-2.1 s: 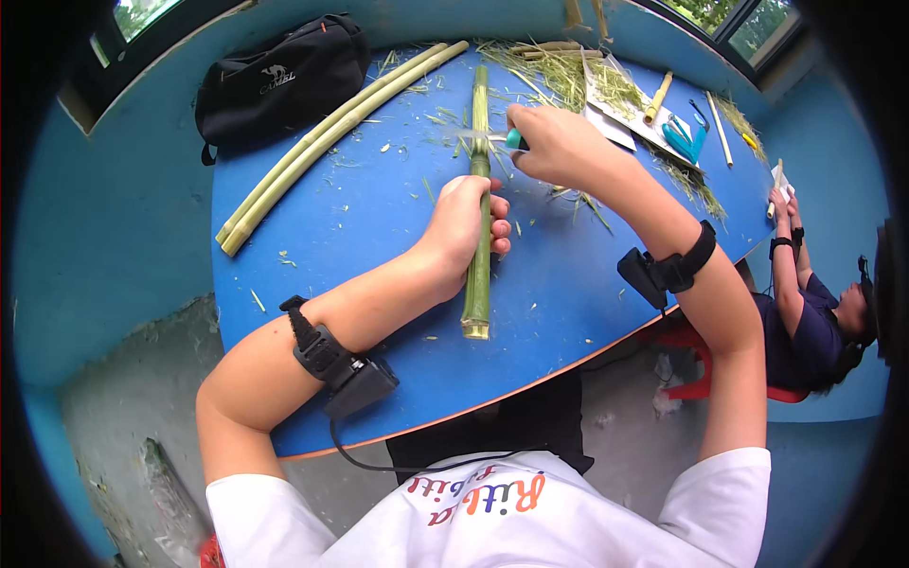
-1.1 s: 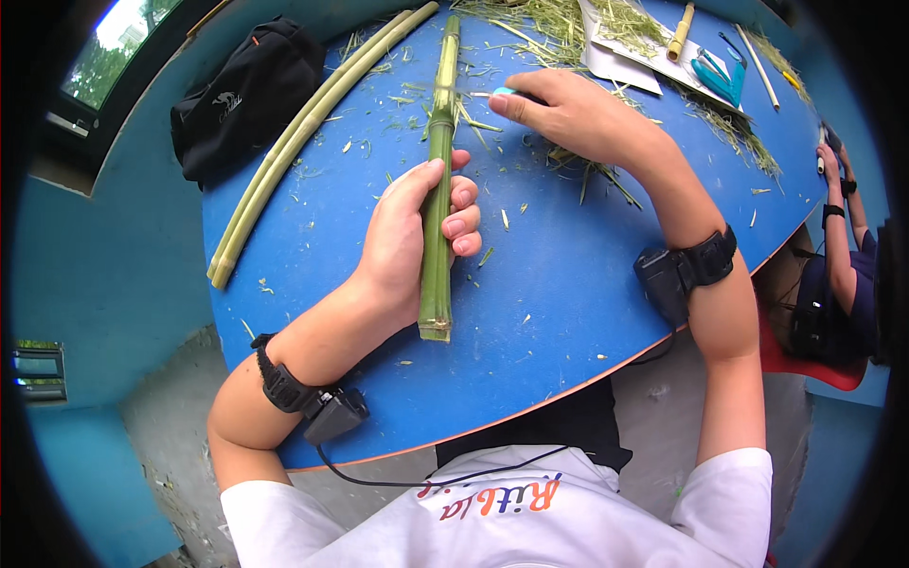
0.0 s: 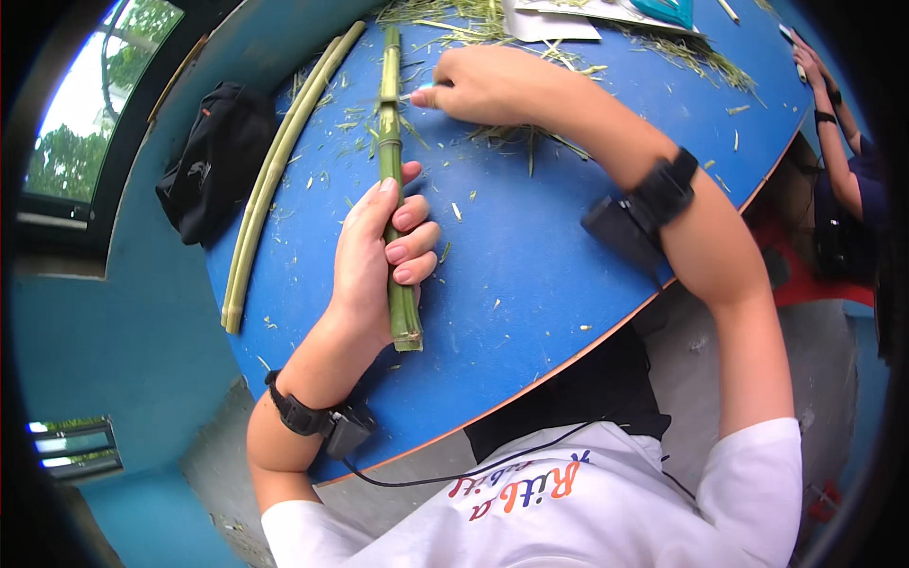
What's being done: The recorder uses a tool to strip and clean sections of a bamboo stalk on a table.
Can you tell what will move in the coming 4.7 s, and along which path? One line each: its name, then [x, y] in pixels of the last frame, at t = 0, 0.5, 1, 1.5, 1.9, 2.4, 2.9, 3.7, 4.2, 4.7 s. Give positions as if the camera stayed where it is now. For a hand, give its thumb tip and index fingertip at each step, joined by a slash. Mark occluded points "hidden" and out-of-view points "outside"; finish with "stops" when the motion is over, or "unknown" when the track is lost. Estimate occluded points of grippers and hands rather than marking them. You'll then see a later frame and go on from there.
green bamboo stalk: [391, 170] [394, 162] [365, 131] [379, 113] [373, 108] [379, 117] [384, 111] [376, 117] stops
teal and black utility knife: [426, 91] [441, 95] [440, 58] [417, 81] [407, 104] [416, 127] [434, 117] [452, 128] [436, 65] [438, 132]
left hand: [391, 181]/[422, 172] [396, 164]/[429, 164] [342, 133]/[395, 121] [364, 149]/[380, 120] [360, 157]/[386, 134] [377, 164]/[406, 151] [402, 163]/[421, 149] [408, 169]/[403, 164] [417, 191]/[406, 193] [416, 171]/[405, 194]
right hand: [423, 95]/[465, 94] [435, 113]/[490, 104] [431, 70]/[474, 69] [408, 99]/[453, 96] [400, 128]/[432, 116] [413, 149]/[449, 141] [430, 135]/[465, 128] [446, 142]/[489, 133] [430, 77]/[472, 77] [436, 149]/[486, 139]

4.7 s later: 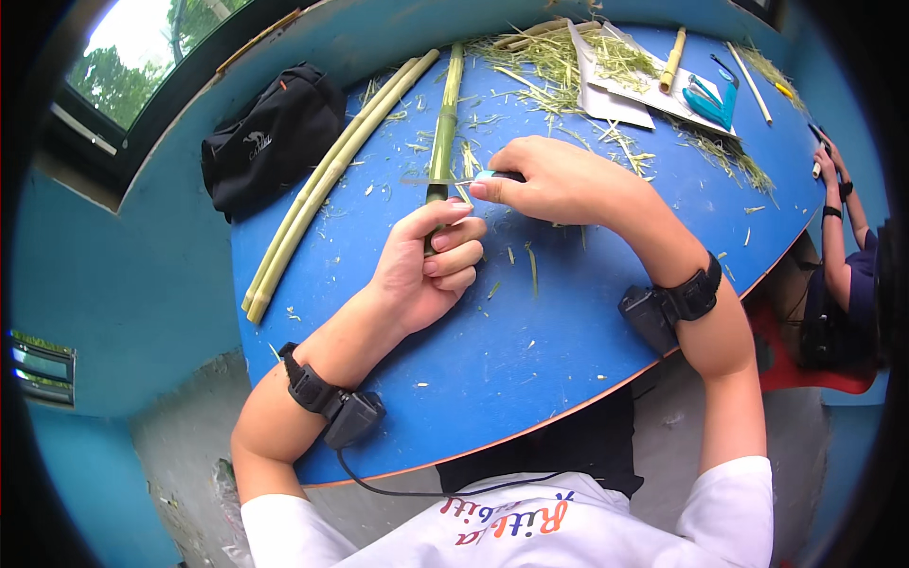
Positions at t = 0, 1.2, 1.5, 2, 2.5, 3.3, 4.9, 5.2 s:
green bamboo stalk: [442, 153] [455, 159] [454, 162] [463, 158] [440, 160] [451, 158] [477, 155] [485, 152]
teal and black utility knife: [486, 177] [509, 167] [495, 139] [515, 173] [474, 146] [504, 177] [516, 76] [539, 81]
left hand: [461, 206]/[446, 223] [505, 211]/[487, 215] [504, 220]/[483, 225] [520, 222]/[501, 225] [486, 207]/[465, 212] [502, 215]/[490, 220] [512, 263]/[493, 244] [513, 267]/[495, 245]
right hand: [482, 192]/[524, 195] [503, 182]/[540, 179] [490, 153]/[527, 152] [507, 186]/[555, 188] [471, 157]/[509, 150] [500, 192]/[535, 188] [494, 107]/[501, 105] [504, 106]/[515, 102]

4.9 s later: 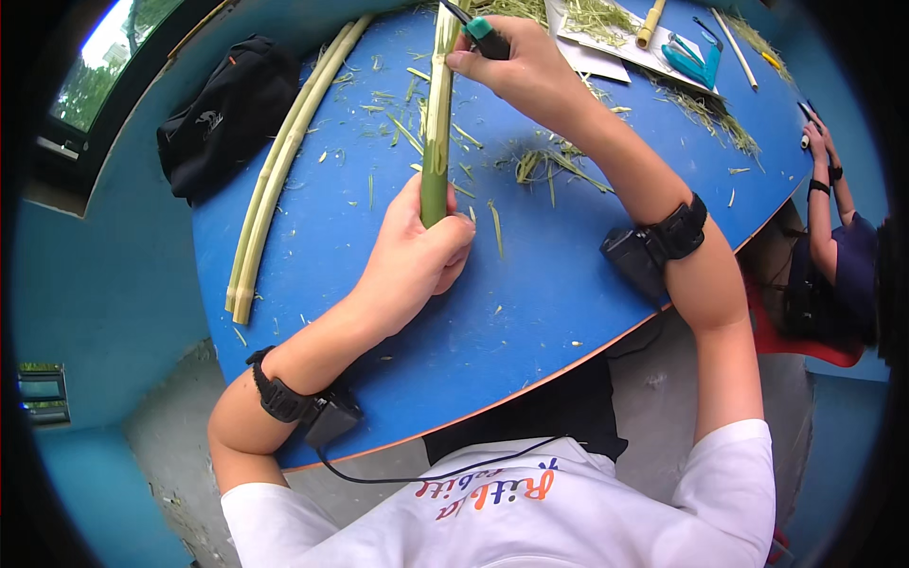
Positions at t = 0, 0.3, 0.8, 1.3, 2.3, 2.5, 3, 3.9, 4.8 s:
green bamboo stalk: [438, 114] [446, 109] [438, 103] [439, 117] [444, 117] [444, 116] [433, 120] [410, 122] [398, 121]
teal and black utility knife: [480, 31] [506, 34] [530, 39] [517, 21] [513, 30] [516, 29] [520, 44] [491, 131] [430, 84]
left hand: [479, 226]/[459, 206] [480, 230]/[461, 207] [464, 194]/[457, 197] [438, 168]/[465, 188] [453, 172]/[470, 199] [454, 174]/[470, 199] [456, 175]/[462, 189] [450, 160]/[444, 184] [442, 161]/[432, 177]
right hand: [457, 63]/[465, 62] [467, 62]/[479, 58] [488, 31]/[486, 38] [493, 42]/[507, 48] [493, 58]/[472, 44] [521, 30]/outside [531, 47]/[534, 27] [500, 146]/[522, 143] [458, 93]/[465, 87]

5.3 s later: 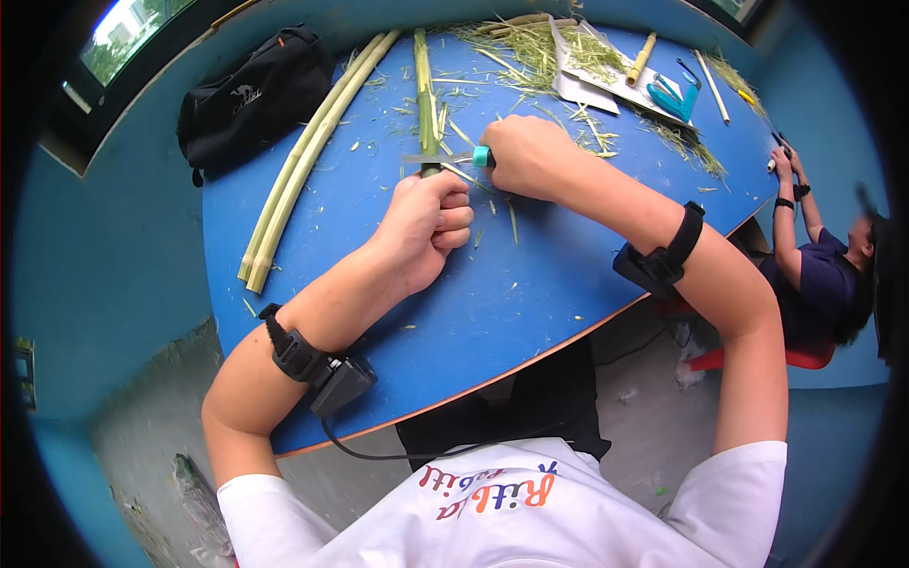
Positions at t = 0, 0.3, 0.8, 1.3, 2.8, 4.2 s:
green bamboo stalk: [428, 128] [434, 134] [436, 131] [414, 137] [448, 96] [479, 113]
teal and black utility knife: [481, 156] [471, 105] [486, 155] [433, 124] [534, 107] [514, 97]
left hand: [469, 181]/[452, 187] [486, 198]/[466, 193] [477, 189]/[459, 193] [462, 191]/[441, 193] [472, 194]/[457, 185] [493, 211]/[480, 204]
right hand: [503, 171]/[508, 170] [494, 113]/[501, 114] [503, 166]/[509, 163] [459, 133]/[465, 129] [533, 124]/[529, 93] [492, 117]/[492, 87]

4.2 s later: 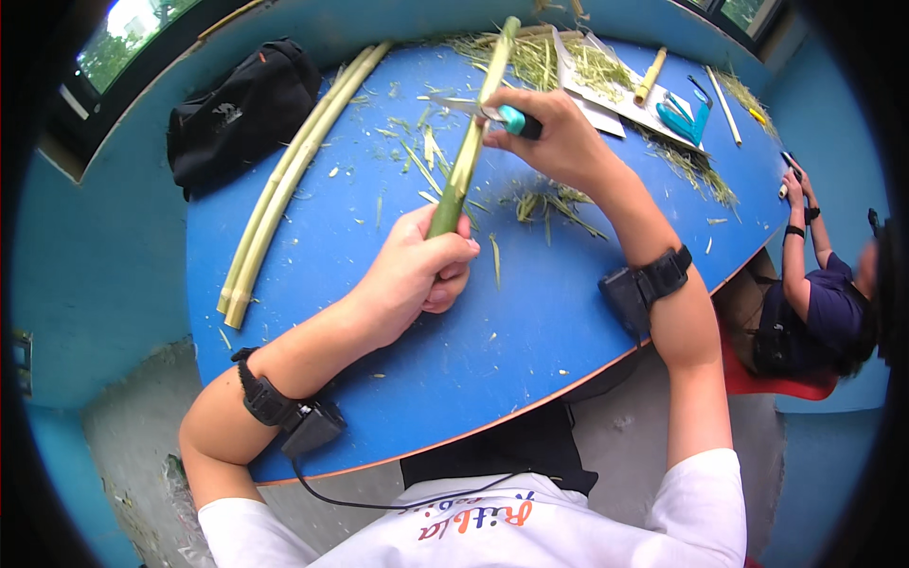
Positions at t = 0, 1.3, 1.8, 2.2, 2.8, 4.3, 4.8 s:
green bamboo stalk: [473, 139] [507, 108] [532, 103] [474, 117] [478, 117] [485, 148] [475, 137]
teal and black utility knife: [513, 121] [560, 108] [580, 97] [577, 90] [542, 108] [519, 114] [516, 127]
left hand: [484, 248]/[471, 239] [522, 229]/[511, 209] [518, 236]/[509, 220] [495, 227]/[480, 215] [494, 223]/[485, 212] [488, 187]/[519, 242] [457, 177]/[494, 227]
right hand: [488, 142]/[489, 109] [543, 114]/[538, 95] [545, 91]/[547, 102] [553, 91]/[551, 92] [527, 120]/[530, 114] [511, 123]/[540, 139] [505, 135]/[532, 150]

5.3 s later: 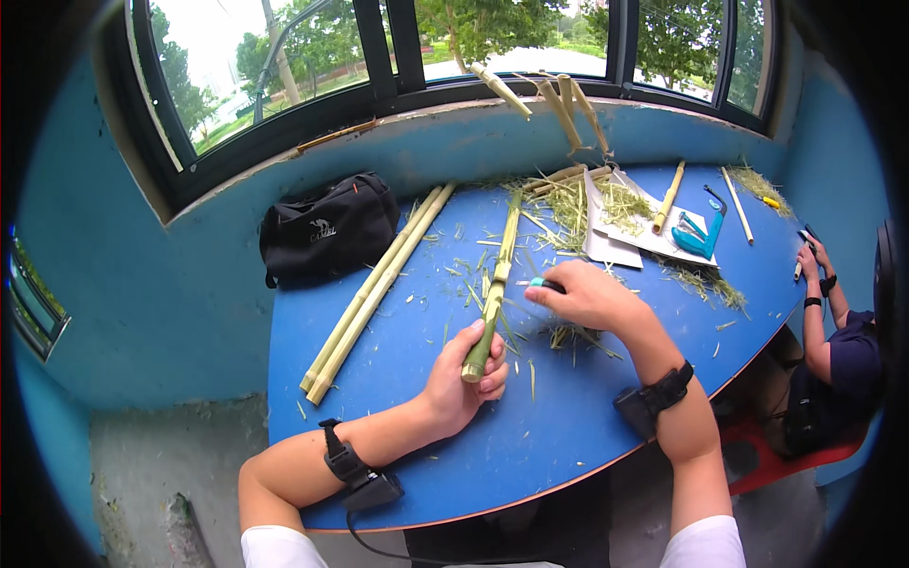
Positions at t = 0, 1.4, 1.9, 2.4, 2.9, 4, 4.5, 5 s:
green bamboo stalk: [500, 278] [494, 276] [491, 275] [495, 280] [487, 278] [491, 288] [482, 280] [490, 286]
teal and black utility knife: [538, 284] [527, 282] [524, 294] [525, 275] [522, 308] [525, 287] [517, 298] [525, 295]
left hand: [485, 320]/[498, 353] [498, 343]/[494, 365] [492, 336]/[492, 356] [508, 351]/[503, 371] [494, 337]/[496, 357] [505, 357]/[503, 379] [494, 343]/[496, 365] [506, 350]/[505, 375]
right hand: [531, 306]/[560, 310] [520, 296]/[547, 300] [517, 316]/[542, 313] [517, 290]/[545, 290] [515, 327]/[540, 321] [514, 308]/[534, 307] [511, 312]/[538, 312] [516, 314]/[546, 314]

